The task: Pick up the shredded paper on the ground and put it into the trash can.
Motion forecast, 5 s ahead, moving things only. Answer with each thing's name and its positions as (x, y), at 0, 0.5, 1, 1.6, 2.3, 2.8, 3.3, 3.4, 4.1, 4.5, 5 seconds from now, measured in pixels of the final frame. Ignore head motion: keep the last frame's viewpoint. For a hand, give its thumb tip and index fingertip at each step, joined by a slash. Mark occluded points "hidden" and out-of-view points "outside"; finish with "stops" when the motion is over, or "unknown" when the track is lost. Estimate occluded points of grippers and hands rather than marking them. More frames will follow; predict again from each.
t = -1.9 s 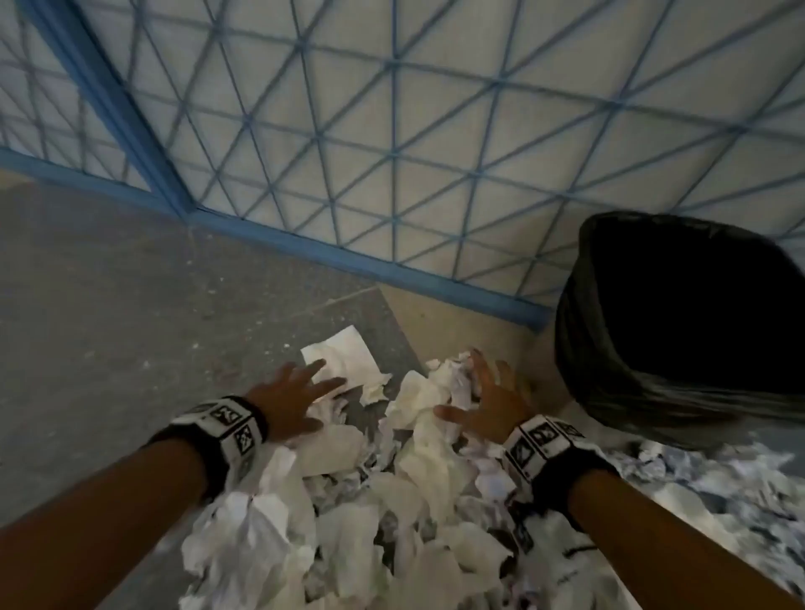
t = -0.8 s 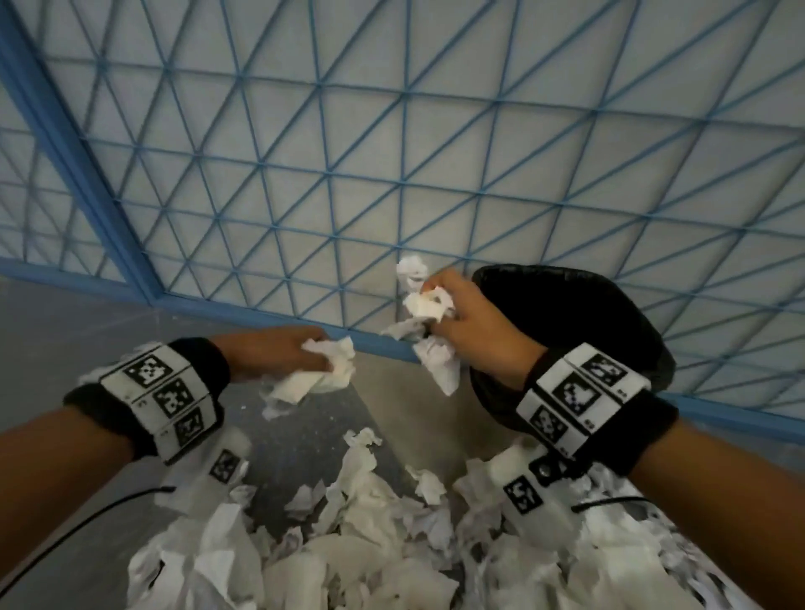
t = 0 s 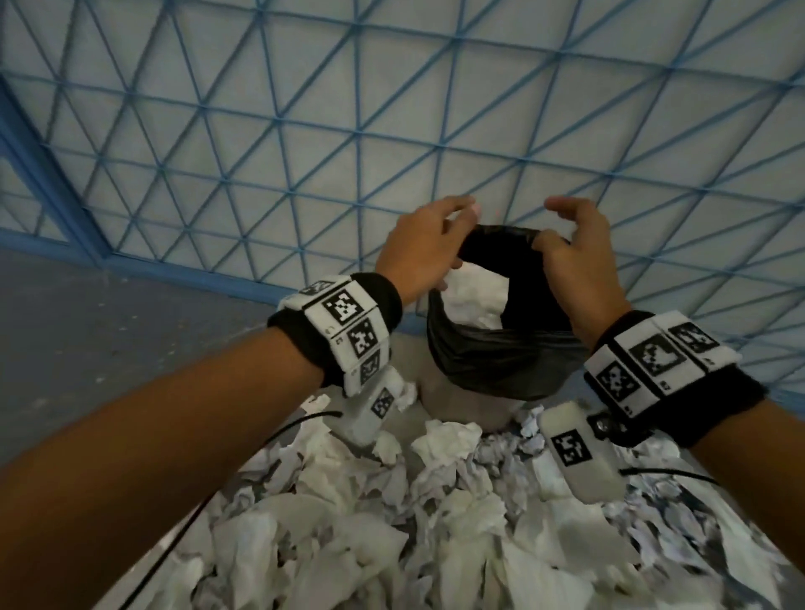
wad of torn white paper: hidden (329, 461) (334, 470) (375, 292) hidden hidden hidden hidden hidden hidden hidden
bunch of white paper scraps: hidden hidden hidden hidden hidden (173, 469) (209, 463) (205, 464) (334, 271) (483, 266) hidden
bunch of crumpled paper bits: hidden hidden hidden hidden hidden hidden hidden (239, 495) (459, 230) (547, 274) hidden
left hand: (476, 206)/(475, 197) (323, 430)/(328, 382) (314, 466)/(332, 443) (322, 290)/(335, 261) (464, 258)/(456, 197) (180, 495)/(184, 429) (215, 503)/(224, 454) (203, 507)/(213, 477) (341, 269)/(358, 250) (521, 243)/(467, 209) (318, 304)/(334, 297)
right hand: (538, 236)/(541, 204) (378, 406)/(381, 379) (341, 457)/(342, 455) (421, 269)/(394, 247) (542, 247)/(560, 209) (301, 466)/(304, 430) (229, 510)/(229, 452) (244, 499)/(245, 473) (464, 246)/(469, 241) (555, 257)/(566, 245) (416, 376)/(403, 373)

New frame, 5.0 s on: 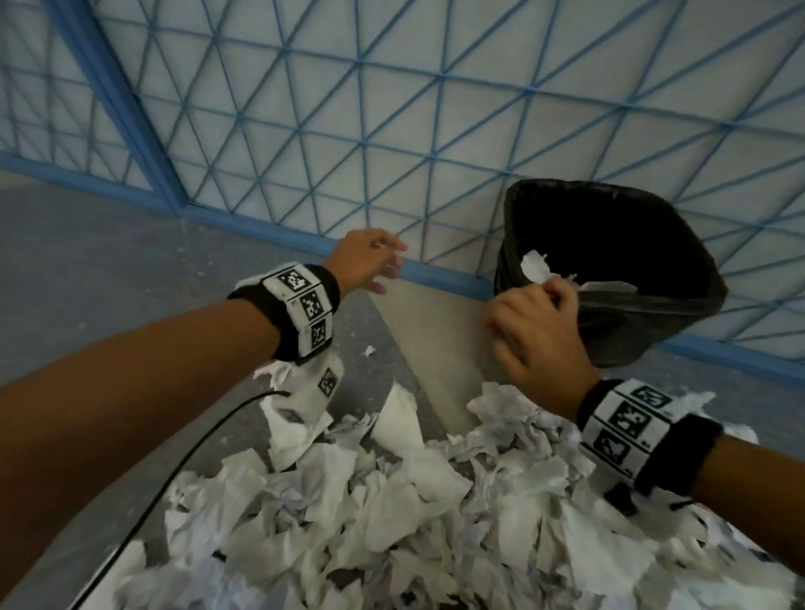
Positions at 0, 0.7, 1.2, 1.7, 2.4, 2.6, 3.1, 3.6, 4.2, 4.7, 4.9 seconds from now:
small bunch of torn paper: hidden (337, 408) (325, 388) (562, 194) hidden hidden hidden hidden hidden hidden hidden
small bunch of torn paper: hidden (356, 459) (392, 411) (631, 192) hidden hidden hidden hidden hidden hidden hidden
bunch of white paper scraps: hidden hidden hidden hidden (424, 396) (417, 397) (437, 445) (399, 265) (614, 203) hidden hidden
wad of crumpled white paper: hidden hidden hidden hidden hidden (495, 403) (466, 425) (501, 345) (636, 215) hidden hidden
left hand: (394, 255)/(408, 249) (347, 465)/(354, 396) (335, 394)/(342, 372) (576, 175)/(553, 155) (463, 286)/(468, 291) (423, 415)/(424, 367) (433, 449)/(437, 432) (416, 275)/(409, 260) (625, 224)/(605, 167) (459, 256)/(468, 248) (311, 381)/(314, 361)
right hand: (497, 329)/(482, 326) (340, 496)/(343, 417) (399, 397)/(385, 400) (673, 163)/(661, 155) (502, 391)/(485, 391) (491, 448)/(479, 404) (464, 456)/(458, 436) (488, 351)/(491, 339) (635, 190)/(631, 189) (563, 241)/(547, 234) (424, 375)/(407, 366)

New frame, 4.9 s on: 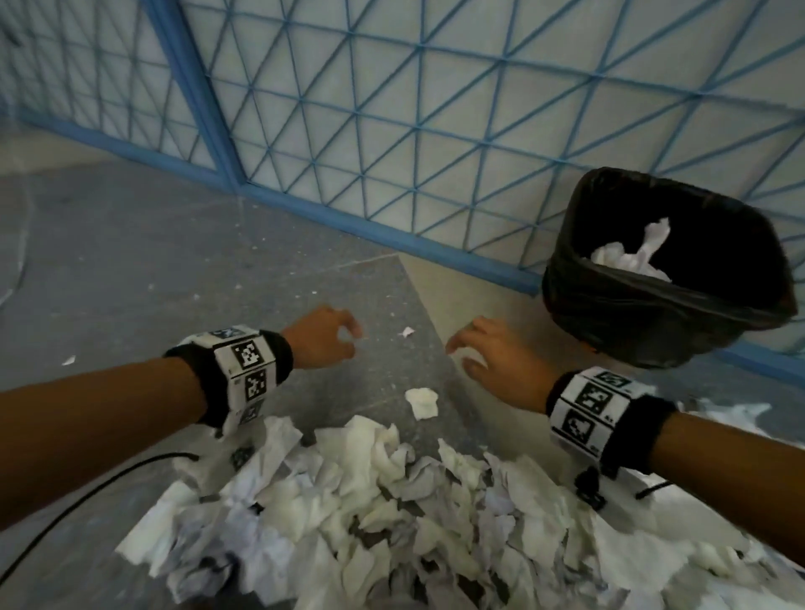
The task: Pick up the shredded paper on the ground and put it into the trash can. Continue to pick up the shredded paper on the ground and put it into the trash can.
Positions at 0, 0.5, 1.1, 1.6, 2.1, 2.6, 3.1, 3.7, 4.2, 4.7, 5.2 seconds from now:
bunch of crumpled paper scraps: hidden (318, 438) (369, 414) (586, 166) (625, 206) hidden hidden hidden hidden hidden hidden
bunch of white paper scraps: hidden (360, 443) (445, 372) (704, 200) (697, 234) hidden hidden hidden hidden hidden hidden
large bunch of torn paper: hidden hidden hidden hidden hidden hidden (360, 508) (343, 527) (387, 428) (574, 208) (693, 208)
left hand: (355, 351)/(357, 334) (336, 471)/(328, 407) (377, 398)/(373, 376) (570, 143)/(532, 133) (629, 167)/(620, 144) (565, 155)/(564, 176) (294, 442)/(301, 407) outside/(333, 504) (341, 418)/(350, 408) (539, 188)/(531, 171) (702, 160)/(671, 139)
right hand: (463, 354)/(447, 345) (362, 499)/(337, 436) (455, 384)/(446, 373) (698, 195)/(702, 183) (750, 212)/(724, 201) (582, 301)/(567, 293) (385, 506)/(393, 430) (388, 525)/(350, 493) (415, 405)/(402, 392) (658, 180)/(680, 160) (782, 155)/(804, 147)

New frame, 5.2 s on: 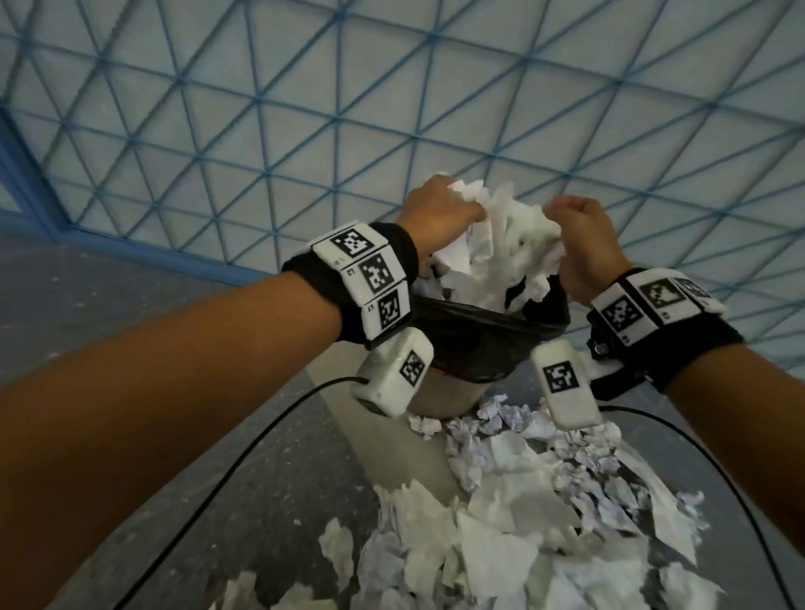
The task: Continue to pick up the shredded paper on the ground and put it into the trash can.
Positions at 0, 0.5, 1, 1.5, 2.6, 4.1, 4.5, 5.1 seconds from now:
large bunch of torn paper: (493, 245) (466, 280) (466, 280) hidden hidden hidden hidden hidden
crumpled white paper piece: outside outside outside outside hidden (476, 280) hidden hidden
left hand: (484, 208)/(466, 191) (478, 224)/(490, 210) (195, 387)/(204, 367) outside unknown
right hand: (535, 205)/(547, 199) (514, 222)/(504, 222) (279, 389)/(265, 395) outside unknown

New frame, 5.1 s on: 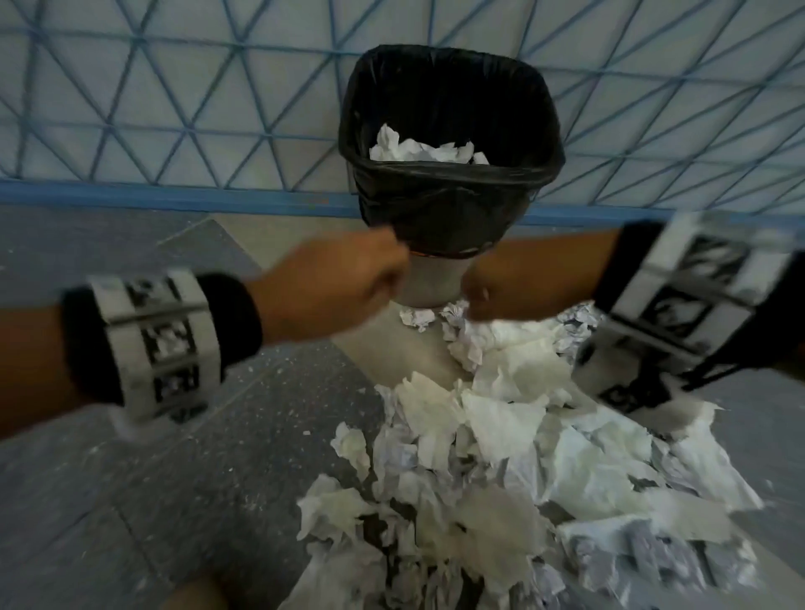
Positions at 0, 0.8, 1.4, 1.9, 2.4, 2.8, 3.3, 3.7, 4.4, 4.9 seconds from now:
wad of torn white paper: (413, 421) (397, 420) (363, 260) (425, 44) (441, 110) stops
small crumpled paper wad: hidden (429, 355) (473, 243) (517, 26) hidden hidden hidden hidden hidden hidden
bunch of crumpled paper bits: hidden hidden hidden hidden hidden hidden hidden hidden (371, 482) (403, 422)
left hand: (395, 281)/(401, 284) (397, 404)/(417, 391) (374, 252)/(383, 236) (410, 44)/(417, 48) (422, 50)/(434, 13) (337, 368)/(354, 351) (382, 358)/(385, 349) (392, 429)/(406, 407) (365, 488)/(376, 439) (375, 395)/(385, 380)
right hand: (464, 306)/(487, 318) (430, 370)/(396, 325) (447, 260)/(436, 241) (486, 40)/(498, 24) (452, 139)/(441, 136) (498, 341)/(494, 346) (476, 315)/(475, 271) (453, 377)/(434, 351) (407, 503)/(387, 514) (429, 415)/(415, 417)

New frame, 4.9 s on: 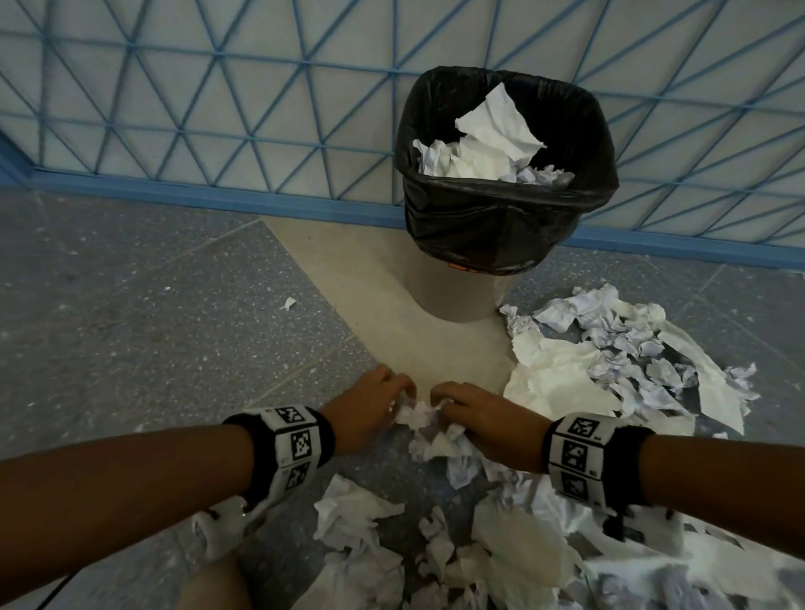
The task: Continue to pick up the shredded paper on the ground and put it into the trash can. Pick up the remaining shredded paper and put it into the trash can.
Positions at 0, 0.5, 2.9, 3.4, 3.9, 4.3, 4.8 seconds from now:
bunch of crumpled paper bits: (430, 434) (451, 460) (483, 163) hidden hidden hidden hidden
crumpled white paper piece: (352, 511) (352, 511) (352, 511) (352, 511) (357, 529) (347, 568) (353, 391)
small bunch of torn paper: hidden hidden hidden (437, 562) outside (447, 600) (428, 453)
left hand: (405, 404)/(414, 390) (439, 460)/(447, 439) (490, 159)/(490, 169) (418, 164)/(440, 152) outside/(398, 586) (363, 551)/(393, 531) (350, 387)/(364, 372)
right hand: (458, 429)/(443, 430) (502, 537)/(467, 510) (509, 185)/(537, 200) (471, 185)/(473, 161) outside outside (419, 424)/(405, 406)

